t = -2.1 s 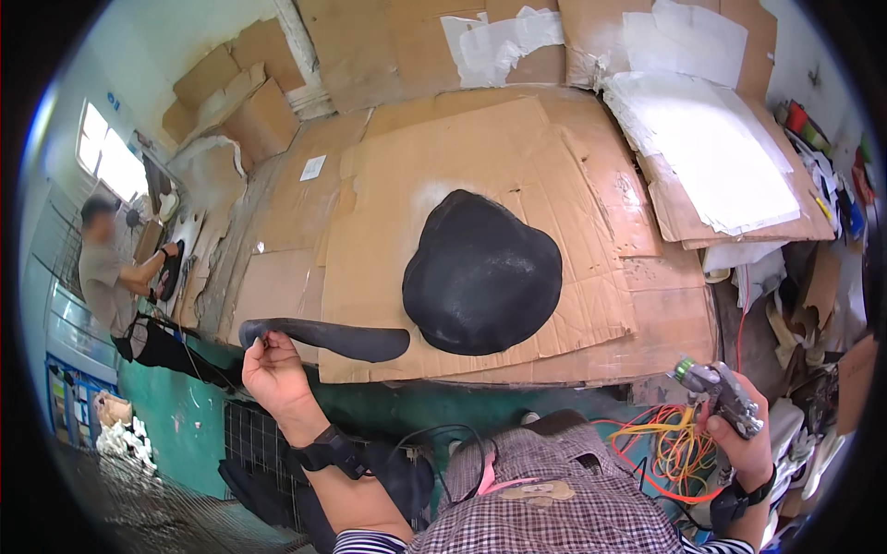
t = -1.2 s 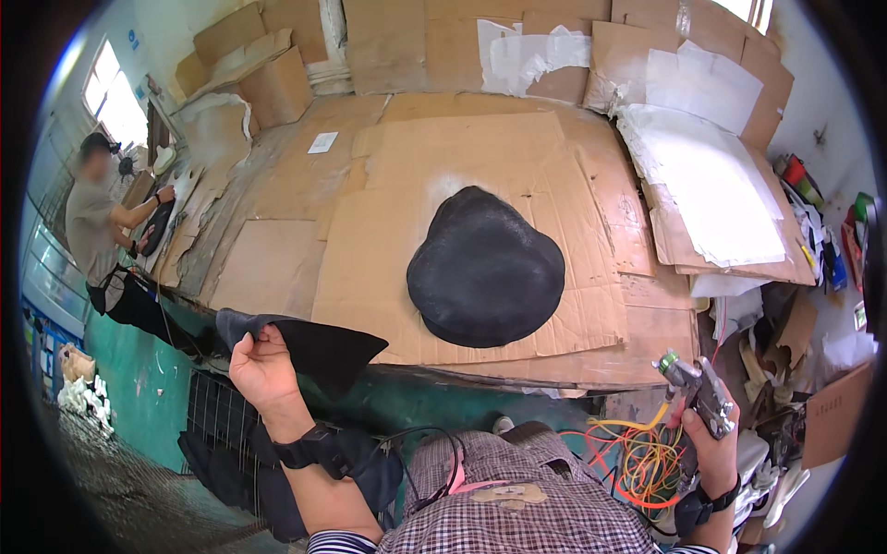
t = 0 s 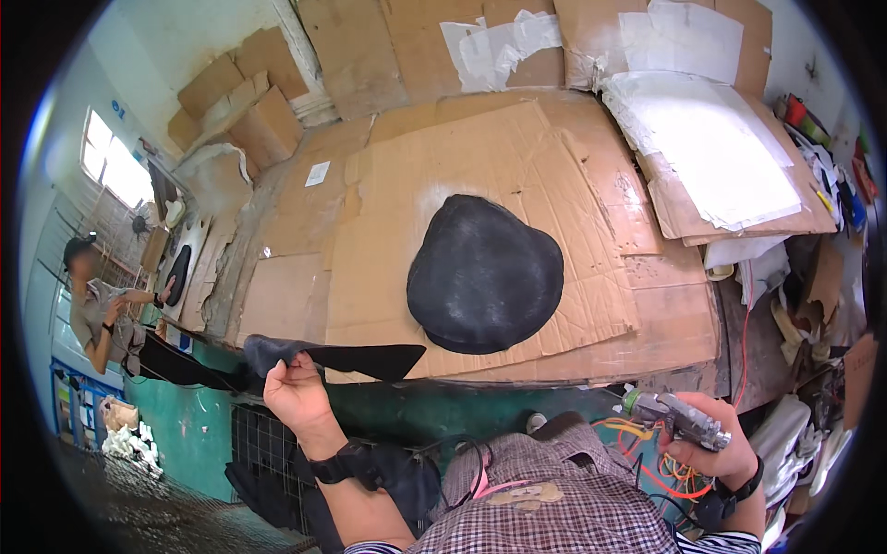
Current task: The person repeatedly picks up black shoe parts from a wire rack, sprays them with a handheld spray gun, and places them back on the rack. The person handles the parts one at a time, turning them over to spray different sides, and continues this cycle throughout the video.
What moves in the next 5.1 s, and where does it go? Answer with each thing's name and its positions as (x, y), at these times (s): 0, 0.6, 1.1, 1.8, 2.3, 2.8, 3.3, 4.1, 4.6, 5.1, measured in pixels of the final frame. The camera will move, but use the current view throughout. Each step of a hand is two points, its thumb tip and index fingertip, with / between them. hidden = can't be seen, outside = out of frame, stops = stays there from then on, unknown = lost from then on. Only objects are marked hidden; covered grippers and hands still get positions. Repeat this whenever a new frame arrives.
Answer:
metal spray gun: (675, 415) (695, 389) (705, 336) (568, 358) (616, 261) (610, 284) stops
black rounded fabric piece: (334, 359) (343, 358) (336, 362) (321, 417) (321, 436) (342, 413) (340, 402) (331, 427) (334, 428) (330, 414)
left hand: (279, 364)/(273, 351) (289, 355)/(283, 342) (288, 365)/(282, 360) (322, 426)/(309, 420) (272, 443)/(259, 430) (271, 428)/(262, 413) (278, 413)/(269, 398) (274, 439)/(263, 424) (282, 439)/(272, 429) (290, 420)/(280, 416)
right hand: (671, 447)/(670, 400) (684, 425)/(687, 371) (695, 370)/(696, 337) (559, 395)/(549, 358) (615, 266)/(621, 234) (814, 463)/(782, 457) (769, 538)/outside unknown

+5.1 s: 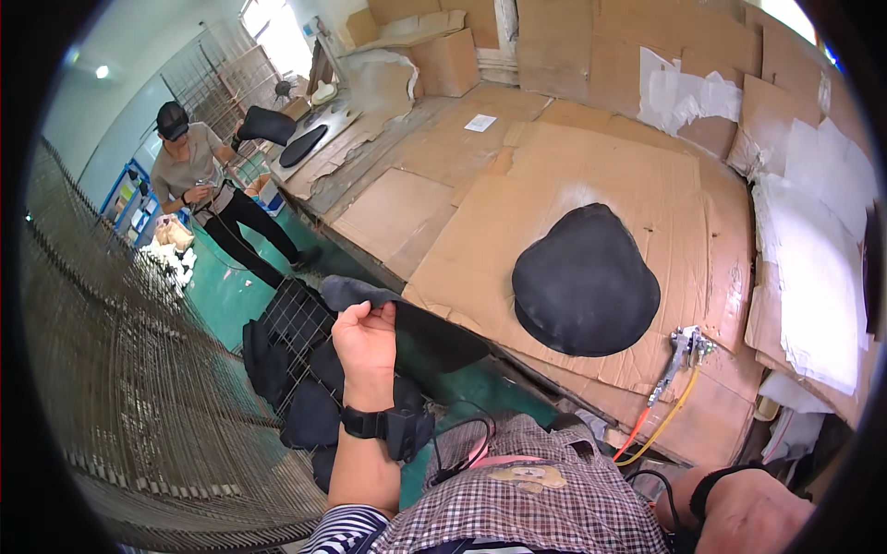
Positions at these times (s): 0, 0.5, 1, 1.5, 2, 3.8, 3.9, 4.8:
black rounded fabric piece: (403, 317) (408, 317) (400, 327) (412, 323) (425, 325) (430, 320) stops
left hand: (364, 303)/(357, 294) (369, 303)/(362, 293) (363, 313)/(355, 303) (375, 308)/(367, 301) (386, 306)/(379, 298) (390, 306)/(386, 298) stops

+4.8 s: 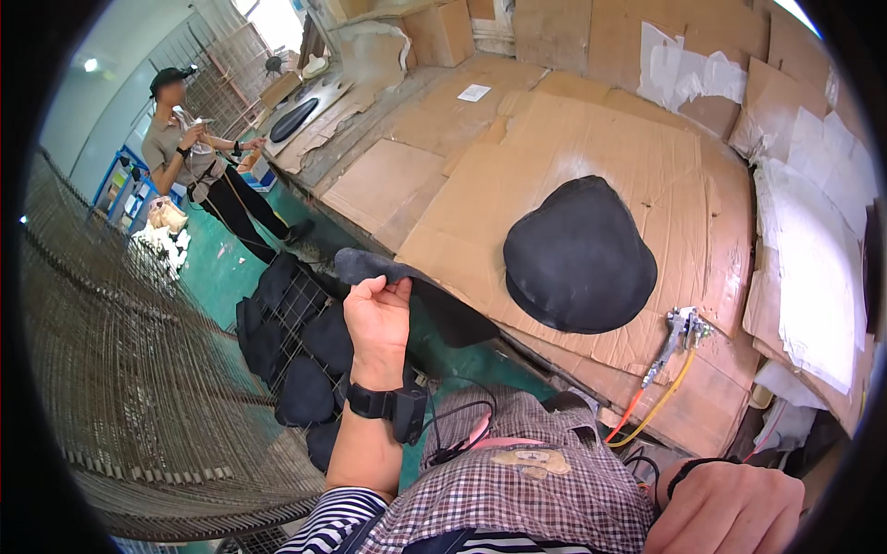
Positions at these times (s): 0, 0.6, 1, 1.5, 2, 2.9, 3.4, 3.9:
metal spray gun: (681, 330) (681, 330) (681, 330) (681, 330) (659, 333) (144, 416) (143, 426) (181, 427)
black rounded fabric piece: (419, 292) (421, 294) (419, 292) (417, 289) (381, 311) (359, 348) (352, 389) (350, 385)
left hand: (380, 278)/(374, 268) (383, 281)/(377, 273) (380, 281)/(370, 271) (375, 279)/(370, 268) (345, 317)/(338, 304) (325, 362)/(316, 354) (342, 394)/(335, 392) (336, 406)/(328, 390)

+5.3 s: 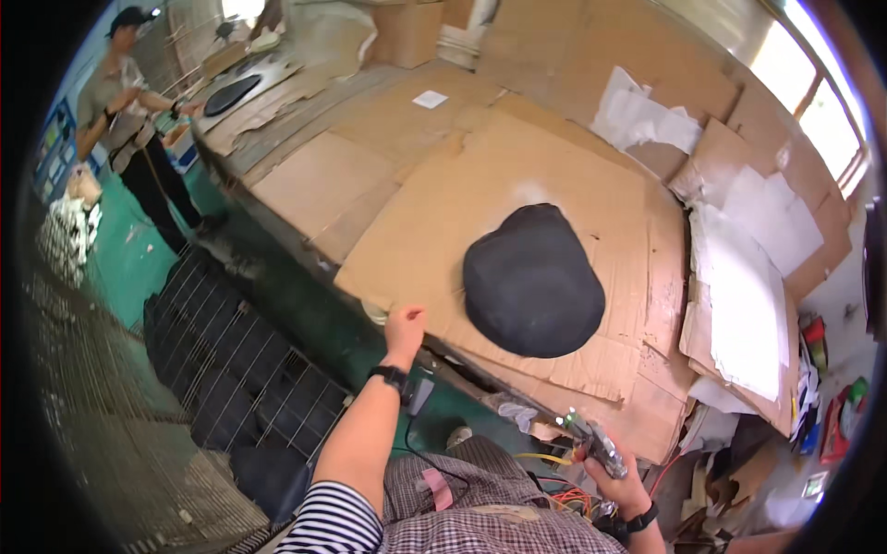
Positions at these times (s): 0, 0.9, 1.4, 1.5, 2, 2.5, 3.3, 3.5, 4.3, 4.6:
metal spray gun: (595, 442) (585, 411) (493, 416) (480, 420) (456, 435) (477, 426) (666, 435) (666, 433) (706, 416) (700, 436)
black rounded fabric piece: (534, 283) (459, 275) (327, 389) (307, 382) (284, 402) (301, 414) hidden hidden hidden hidden
left hand: (421, 313)/(420, 311) (401, 289)/(404, 278) (281, 414)/(277, 405) (280, 404)/(276, 395) (285, 432)/(280, 429) (334, 460)/(332, 461) (458, 309)/(455, 294) (512, 326)/(516, 300) (413, 301)/(391, 280) (397, 318)/(376, 297)
right hand: (585, 464)/(590, 431) (576, 432)/(576, 406) (496, 435)/(487, 407) (484, 440)/(476, 414) (462, 454)/(449, 431) (485, 446)/(478, 418) (654, 453)/(661, 426) (653, 451)/(660, 423) (698, 432)/(696, 406) (692, 456)/(688, 427)

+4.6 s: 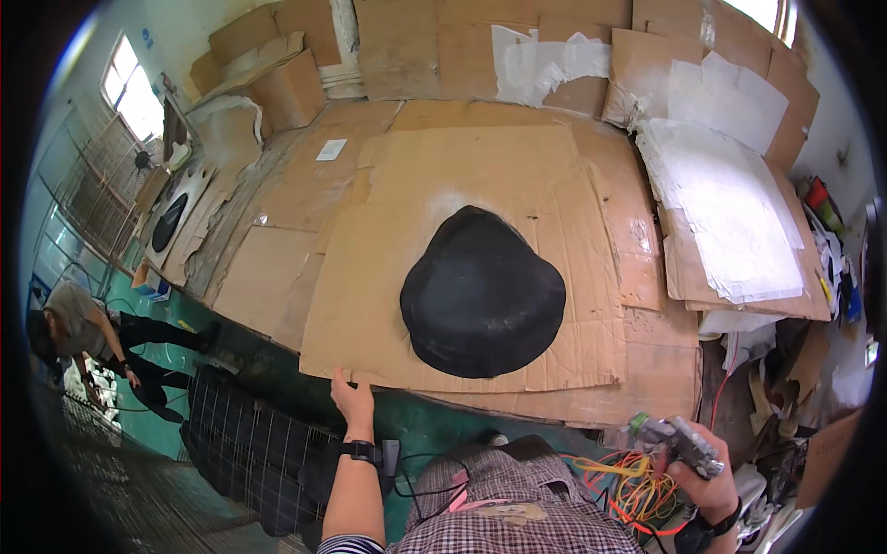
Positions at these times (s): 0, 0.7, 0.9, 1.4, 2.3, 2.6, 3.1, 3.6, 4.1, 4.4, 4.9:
metal spray gun: (678, 443) (688, 445) (657, 433) (694, 389) (695, 442) (715, 417) (704, 437) (689, 437) (680, 474) (649, 456) (678, 489)
black rounded fabric piece: (482, 295) (482, 295) (482, 295) (482, 295) (482, 295) (482, 295) (482, 296) (410, 266) (302, 347) (305, 360) (303, 370)
left hand: (364, 379)/(339, 367) (379, 382)/(359, 369) (391, 375)/(375, 361) (403, 361)/(393, 348) (422, 328)/(419, 326) (425, 324)/(423, 327) (443, 326)/(436, 318) (356, 230)/(361, 218) (258, 333)/(250, 320) (265, 353)/(252, 335) (266, 356)/(256, 336)
right hand: (669, 470)/(668, 426) (677, 468)/(680, 427) (649, 461)/(648, 415) (685, 414)/(683, 379) (686, 466)/(688, 424) (706, 442)/(707, 401) (701, 465)/(701, 420) (681, 463)/(682, 421) (668, 501)/(675, 454) (637, 484)/(640, 442) (664, 509)/(680, 467)

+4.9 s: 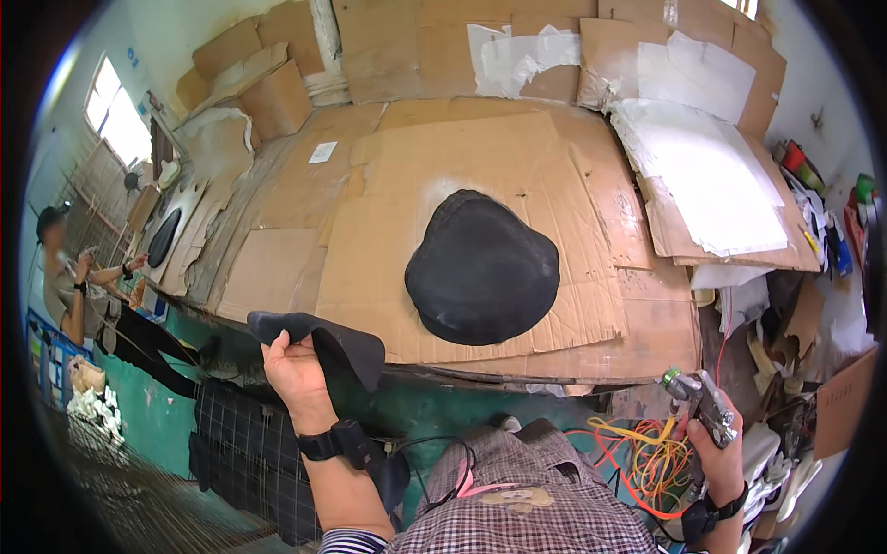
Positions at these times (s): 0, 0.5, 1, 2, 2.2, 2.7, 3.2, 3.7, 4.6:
metal spray gun: (700, 402) (663, 386) (701, 380) (700, 408) (701, 416) (599, 364) (446, 429) (367, 451) (533, 397)
black rounded fabric piece: (323, 341) (340, 341) (342, 346) (348, 345) (347, 335) (317, 397) (294, 496) (250, 512) (270, 506)
left hand: (283, 334)/(272, 316) (283, 332)/(273, 318) (286, 338)/(279, 325) (281, 340)/(279, 331) (283, 340)/(275, 330) (278, 414)/(260, 396) (303, 485)/(293, 486) (281, 526)/(276, 525) (409, 330)/(406, 325)
right hand: (692, 419)/(696, 384) (645, 412)/(648, 369) (687, 411)/(689, 369) (689, 437)/(696, 389) (693, 445)/(695, 399) (602, 389)/(587, 358) (454, 447)/(451, 434) (371, 468)/(366, 444) (534, 423)/(527, 393)

